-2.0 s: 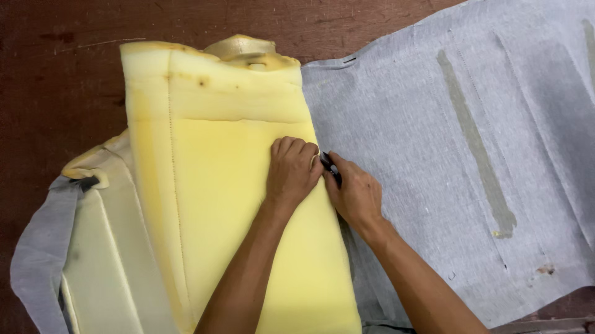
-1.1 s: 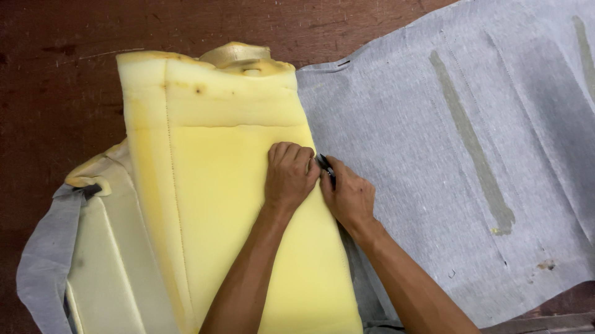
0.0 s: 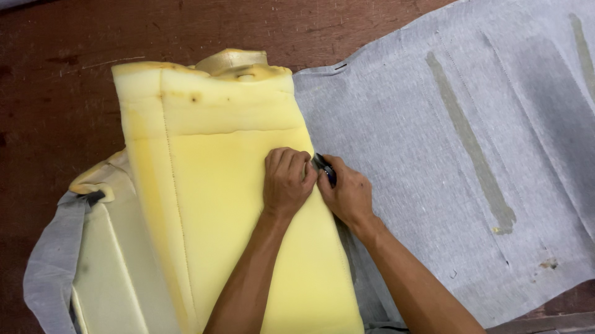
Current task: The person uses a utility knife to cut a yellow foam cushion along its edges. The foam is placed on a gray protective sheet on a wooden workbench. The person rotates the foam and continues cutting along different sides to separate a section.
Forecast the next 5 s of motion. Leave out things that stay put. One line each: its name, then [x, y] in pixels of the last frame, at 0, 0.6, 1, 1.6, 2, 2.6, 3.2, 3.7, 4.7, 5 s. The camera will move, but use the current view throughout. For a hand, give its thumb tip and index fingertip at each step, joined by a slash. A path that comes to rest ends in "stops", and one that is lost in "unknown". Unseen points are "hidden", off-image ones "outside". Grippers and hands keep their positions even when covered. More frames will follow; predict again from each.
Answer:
small black thread snips: [325, 167] [326, 164] [325, 165] [336, 159] [345, 163] [344, 164] [319, 156] [318, 156] [316, 152] [315, 151]
left hand: [308, 163]/[307, 158] [309, 164]/[307, 158] [309, 165]/[307, 159] [305, 166]/[304, 159] [320, 165]/[304, 153] [310, 146]/[309, 141] [303, 149]/[300, 146] stops
right hand: [321, 171]/[324, 157] [322, 166]/[325, 156] [321, 171]/[326, 156] [332, 160]/[336, 156] [338, 165]/[346, 154] [338, 167]/[347, 156] [317, 162]/[322, 147] stops

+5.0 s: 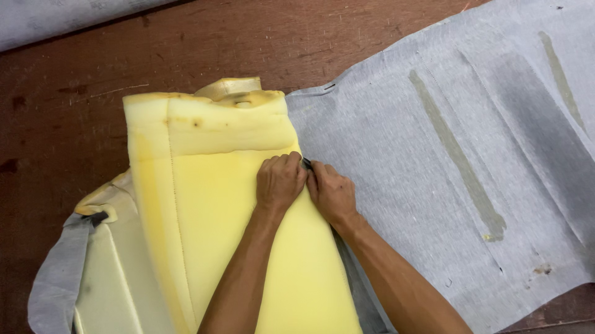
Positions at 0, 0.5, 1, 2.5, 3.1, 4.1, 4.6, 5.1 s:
left hand: [298, 164]/[295, 164] [296, 162]/[294, 163] [294, 164]/[293, 161] [292, 158]/[290, 149] [294, 160]/[290, 157] [292, 160]/[291, 156] [289, 159]/[290, 154] [290, 159]/[291, 151]
right hand: [309, 175]/[312, 164] [309, 172]/[312, 161] [312, 166]/[316, 162] [308, 170]/[312, 156] [304, 166]/[308, 156] stops

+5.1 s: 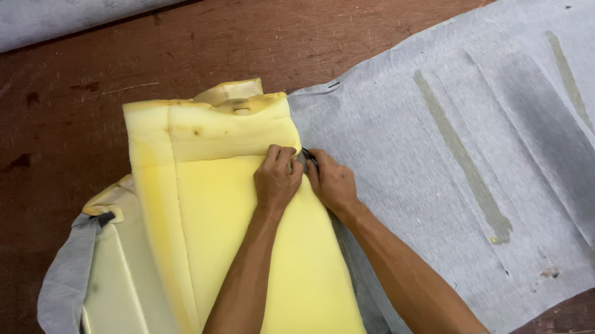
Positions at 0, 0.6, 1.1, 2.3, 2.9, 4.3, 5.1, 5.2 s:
small black thread snips: [311, 158] [331, 159] [317, 161] [316, 151] stops
right hand: [308, 162]/[312, 153] [324, 160]/[332, 148] [311, 165]/[318, 151] [314, 156]/[317, 149] [306, 160]/[312, 149] [306, 157]/[313, 146] stops

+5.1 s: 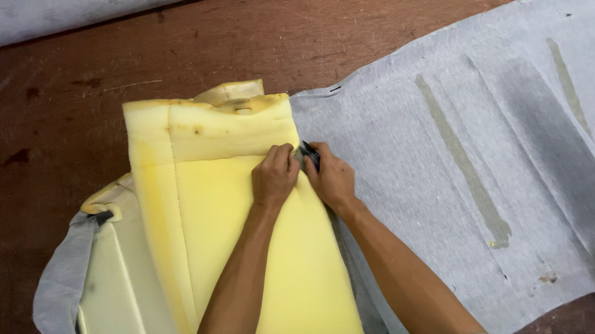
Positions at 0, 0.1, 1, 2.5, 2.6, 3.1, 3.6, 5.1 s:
small black thread snips: [311, 154] [312, 151] [332, 149] [307, 148] [307, 145] [311, 144] [305, 142] [325, 133]
left hand: [291, 155]/[290, 147] [292, 155]/[291, 149] [297, 151]/[295, 142] [290, 142]/[291, 137] [291, 143]/[292, 136] [288, 143]/[289, 137] [288, 144]/[289, 138] [285, 142]/[287, 131]
right hand: [306, 158]/[313, 146] [306, 155]/[314, 144] [326, 149]/[335, 140] [305, 154]/[311, 140] [305, 151]/[311, 139] [309, 147]/[313, 140] [303, 149]/[309, 138] [321, 134]/[325, 128]

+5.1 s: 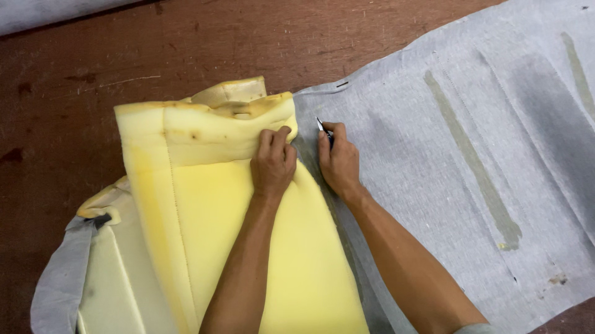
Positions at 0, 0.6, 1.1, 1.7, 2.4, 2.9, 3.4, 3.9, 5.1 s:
small black thread snips: [326, 133] [325, 143] [307, 140] [310, 129] [303, 132] [306, 135] [302, 130] [300, 131] [319, 133]
left hand: [286, 142]/[288, 130] [288, 130]/[286, 124] [292, 132]/[288, 129] [287, 131]/[286, 127] [288, 132]/[286, 128] [283, 130]/[280, 127] [284, 131]/[281, 127] [281, 132]/[278, 127] [281, 123]/[283, 108]
right hand: [323, 133]/[326, 127] [320, 145]/[328, 133] [304, 146]/[310, 133] [310, 134]/[314, 131] [301, 138]/[308, 130] [303, 141]/[308, 130] [301, 136]/[306, 130] [299, 139]/[305, 127] [312, 136]/[320, 124]

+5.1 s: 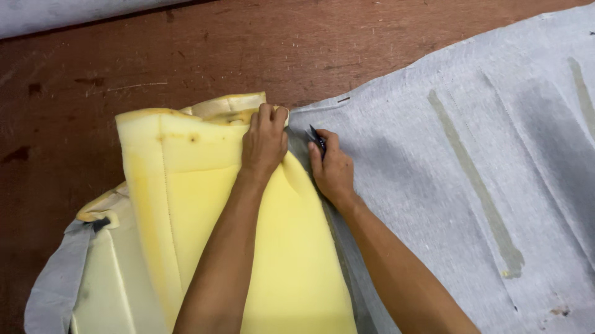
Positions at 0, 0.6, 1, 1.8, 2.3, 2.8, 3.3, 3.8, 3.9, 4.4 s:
small black thread snips: [318, 140] [298, 131] [295, 129] [294, 128] [296, 127] [312, 128] [298, 130] [319, 122] [315, 125] [337, 120]
left hand: [281, 129]/[284, 114] [280, 132]/[287, 111] [278, 134]/[286, 112] [275, 132]/[282, 107] [275, 132]/[281, 109] [278, 122]/[270, 122] [282, 126]/[274, 121] [284, 128]/[276, 123] [283, 127]/[276, 122] [287, 130]/[278, 119]
right hand: [312, 143]/[319, 131] [297, 138]/[303, 130] [295, 135]/[302, 131] [293, 136]/[298, 127] [298, 133]/[302, 128] [306, 132]/[315, 120] [294, 138]/[302, 121] [306, 120]/[320, 114] [305, 123]/[316, 116] [329, 124]/[337, 117]

